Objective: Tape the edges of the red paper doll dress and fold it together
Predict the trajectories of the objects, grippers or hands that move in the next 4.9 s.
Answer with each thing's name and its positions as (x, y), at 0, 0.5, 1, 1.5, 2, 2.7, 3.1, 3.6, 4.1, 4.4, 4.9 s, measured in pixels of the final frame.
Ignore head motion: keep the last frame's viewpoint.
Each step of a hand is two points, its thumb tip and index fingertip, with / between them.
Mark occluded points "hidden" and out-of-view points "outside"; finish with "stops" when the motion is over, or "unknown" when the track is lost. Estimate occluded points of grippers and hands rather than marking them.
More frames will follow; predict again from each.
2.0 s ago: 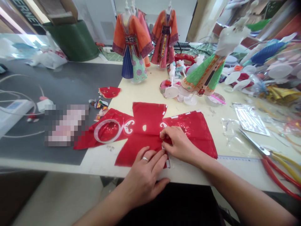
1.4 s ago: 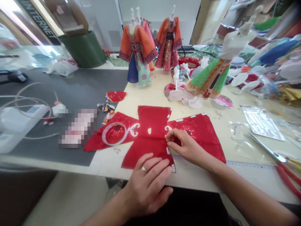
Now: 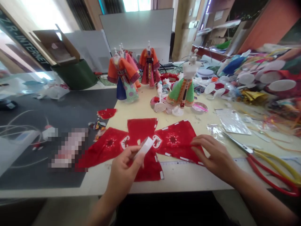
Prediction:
red paper doll dress: (143, 143) (143, 143) (143, 143) (143, 143) (143, 143) (143, 144) (143, 144) (148, 143) (154, 142) (151, 137) (148, 135)
roll of white tape: (143, 149) (159, 151) (163, 151) (124, 113) stops
left hand: (143, 153)/(143, 152) (161, 158)/(159, 154) (166, 157)/(166, 157) (127, 119)/(127, 121) (125, 117)/(125, 117) (112, 154)/(114, 145) (119, 150)/(119, 144) (123, 130)/(121, 133) (144, 128)/(142, 121) (142, 127)/(144, 129) (152, 131)/(151, 124)
right hand: (196, 148)/(192, 147) (261, 161)/(264, 159) (261, 162)/(265, 155) (219, 167)/(216, 160) (215, 167)/(212, 162) (206, 165)/(201, 157) (200, 164)/(195, 157) (199, 171)/(192, 173) (183, 174)/(176, 171) (175, 171)/(172, 167) (172, 155)/(169, 155)

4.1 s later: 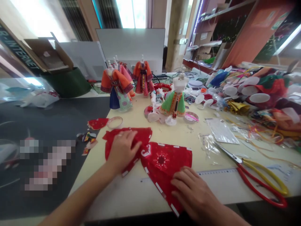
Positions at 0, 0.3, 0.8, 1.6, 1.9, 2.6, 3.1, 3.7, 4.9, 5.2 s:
red paper doll dress: (146, 156) (143, 149) (141, 147) (137, 138) (138, 139) (138, 139) (137, 138) (136, 138) (139, 145) (138, 144)
left hand: (137, 140)/(135, 132) (135, 138)/(137, 140) (145, 142)/(144, 135) (147, 163)/(147, 168) (147, 160)/(147, 166) (151, 159)/(149, 166) (152, 157)/(147, 163) (152, 160)/(150, 167) (138, 198)/(142, 193) (138, 197)/(142, 192)
right hand: (175, 191)/(169, 188) (169, 186)/(165, 182) (165, 169)/(162, 168) (160, 157)/(162, 159) (158, 162)/(158, 162) (159, 153)/(160, 158) (155, 159)/(153, 160) (156, 154)/(157, 156) (157, 166)/(158, 170) (150, 167)/(152, 172)

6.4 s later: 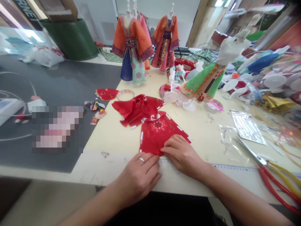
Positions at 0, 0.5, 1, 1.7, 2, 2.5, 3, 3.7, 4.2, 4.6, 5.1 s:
pink pen-shaped craft tool: (214, 105) (214, 105) (214, 105) (214, 105) (214, 105) (214, 105) (214, 105) (229, 96) (189, 143) (175, 146) (173, 147)
left hand: (160, 173)/(163, 166) (160, 172)/(163, 166) (159, 172)/(162, 166) (159, 173)/(162, 166) (158, 173)/(161, 167) (156, 163)/(156, 152) (154, 162)/(157, 152) (153, 160)/(156, 153) (154, 140)/(155, 144) (155, 143)/(154, 146) (155, 143)/(154, 145)
right hand: (166, 151)/(161, 153) (166, 149)/(163, 152) (165, 148)/(163, 150) (166, 150)/(166, 153) (166, 149)/(165, 152) (168, 150)/(164, 152) (228, 101)/(226, 104) (227, 97)/(226, 94) (188, 146)/(183, 144) (173, 146)/(172, 149) (171, 147)/(170, 149)

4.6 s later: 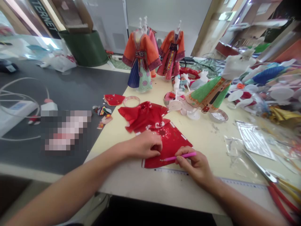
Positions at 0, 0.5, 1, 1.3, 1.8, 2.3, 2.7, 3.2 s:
left hand: (159, 152)/(158, 154) (159, 151)/(158, 154) (160, 153)/(159, 154) (162, 155)/(161, 155) (164, 157)/(161, 158) (161, 172)/(165, 167) (161, 174)/(168, 165) (161, 173)/(167, 166)

